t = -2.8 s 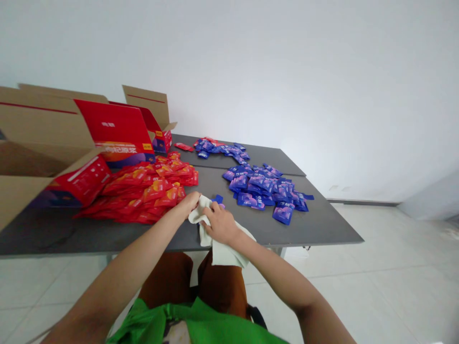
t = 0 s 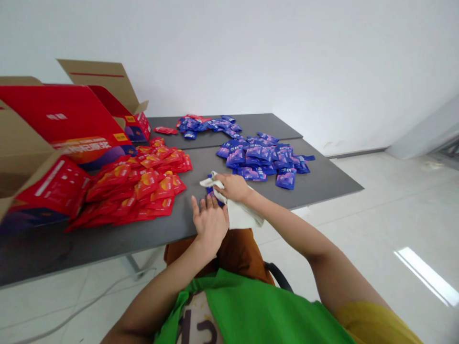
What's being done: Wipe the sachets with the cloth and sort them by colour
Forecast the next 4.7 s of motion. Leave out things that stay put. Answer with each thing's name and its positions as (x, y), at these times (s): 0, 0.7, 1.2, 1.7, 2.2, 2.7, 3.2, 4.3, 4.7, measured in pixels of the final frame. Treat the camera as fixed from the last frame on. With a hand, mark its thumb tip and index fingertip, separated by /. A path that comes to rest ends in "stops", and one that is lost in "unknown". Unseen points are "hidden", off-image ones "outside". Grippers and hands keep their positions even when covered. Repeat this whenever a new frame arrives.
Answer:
white cloth: (237, 204) (259, 195) (215, 213) (231, 206) (226, 200) (225, 205) (235, 207) (236, 202) (240, 215)
blue sachet: (214, 194) (210, 183) (223, 184) (209, 193) (206, 192) (206, 194) (209, 189) (208, 190) (212, 185)
left hand: (225, 203)/(215, 196) (220, 194)/(210, 180) (209, 191)/(209, 193) (206, 194)/(210, 188) (207, 193)/(209, 184) stops
right hand: (215, 184)/(215, 178) (262, 173)/(260, 169) (209, 206)/(204, 199) (210, 181)/(213, 178) (206, 176)/(209, 173) (207, 180)/(208, 173) (211, 196)/(208, 190) (214, 183)/(214, 177) (227, 205)/(221, 199)

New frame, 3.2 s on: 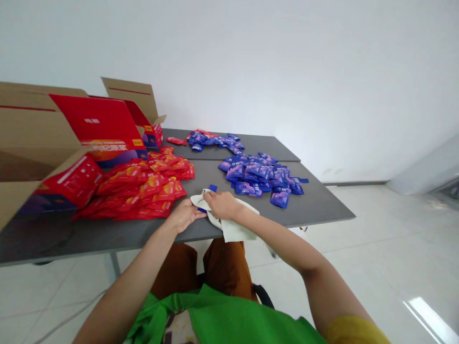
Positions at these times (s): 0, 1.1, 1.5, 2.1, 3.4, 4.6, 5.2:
white cloth: (229, 220) (231, 215) (233, 228) (237, 211) (236, 216) (219, 232) (207, 214)
blue sachet: (207, 199) (206, 200) (211, 196) (209, 204) (206, 194) (278, 173) hidden
left hand: (205, 206)/(206, 198) (202, 206)/(205, 196) (203, 205)/(207, 195) (201, 206)/(207, 199) (201, 201)/(202, 196) (280, 173)/(271, 174) (201, 146)/(193, 146)
right hand: (209, 206)/(207, 200) (212, 194)/(213, 189) (221, 217)/(217, 210) (224, 192)/(222, 188) (224, 204)/(224, 197) (211, 201)/(210, 196) (210, 212)/(209, 198)

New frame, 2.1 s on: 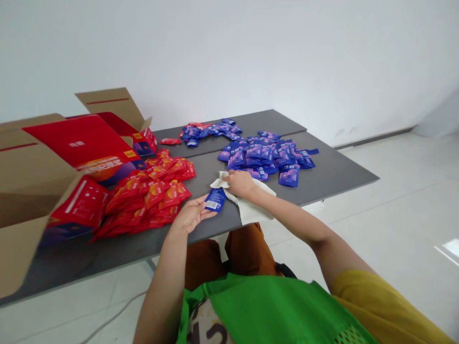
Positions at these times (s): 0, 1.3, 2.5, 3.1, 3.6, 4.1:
white cloth: (246, 201) (246, 206) (231, 225) (215, 211) (211, 203) (228, 217)
blue sachet: (215, 200) (210, 191) (282, 151) hidden hidden hidden
left hand: (208, 203)/(212, 195) (206, 198)/(207, 194) (284, 151)/(275, 154) (196, 141)/(188, 143) (205, 136)/(196, 135) (180, 148)/(178, 147)
right hand: (228, 184)/(226, 181) (230, 196)/(229, 189) (217, 197)/(215, 192) (219, 208)/(214, 194) (219, 205)/(214, 200) (219, 204)/(216, 194)

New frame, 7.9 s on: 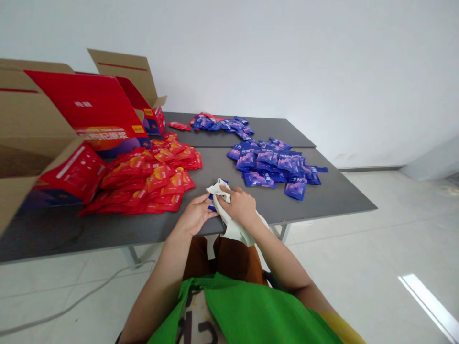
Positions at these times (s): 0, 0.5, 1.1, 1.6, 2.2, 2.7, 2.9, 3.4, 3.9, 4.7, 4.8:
white cloth: (232, 216) (234, 223) (230, 227) (234, 226) (244, 227) (241, 225) (232, 218) (215, 232) (223, 233) (228, 196) (227, 197)
blue sachet: (214, 200) (216, 197) (233, 193) (225, 199) (220, 205) (205, 191) (203, 175) (279, 146) (286, 158) hidden hidden
left hand: (215, 200)/(218, 194) (211, 201)/(215, 192) (221, 205)/(226, 199) (220, 204)/(225, 196) (220, 202)/(221, 196) (195, 195)/(192, 188) (195, 185)/(189, 170) (280, 149)/(282, 136) (294, 163)/(282, 163) (220, 132)/(216, 123) unknown
right hand: (218, 197)/(222, 187) (235, 208)/(232, 203) (227, 218)/(224, 200) (231, 221)/(228, 204) (231, 203)/(231, 196) (236, 207)/(236, 200) (226, 204)/(228, 197) (203, 205)/(202, 193) (210, 210)/(210, 197) (230, 211)/(231, 194) (230, 213)/(230, 196)

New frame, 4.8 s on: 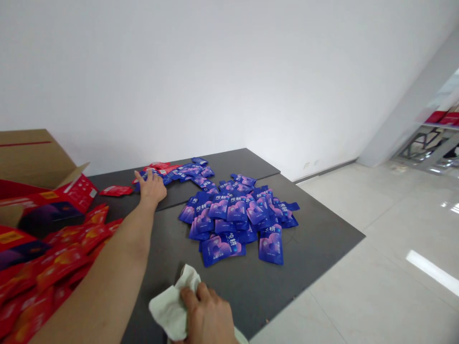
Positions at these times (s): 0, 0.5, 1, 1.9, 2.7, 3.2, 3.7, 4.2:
white cloth: (174, 306) (174, 312) (186, 334) outside (178, 313) (195, 305) (199, 312) (196, 292)
blue sachet: hidden (166, 193) (168, 199) (156, 312) (145, 315) (139, 317) (144, 307) (149, 313)
right hand: outside/(180, 297) (180, 334)/(180, 295) (181, 322)/(181, 300) (205, 291)/(202, 277) (134, 297)/(151, 271) (145, 306)/(163, 277) (159, 326)/(163, 300) (156, 293)/(169, 272)

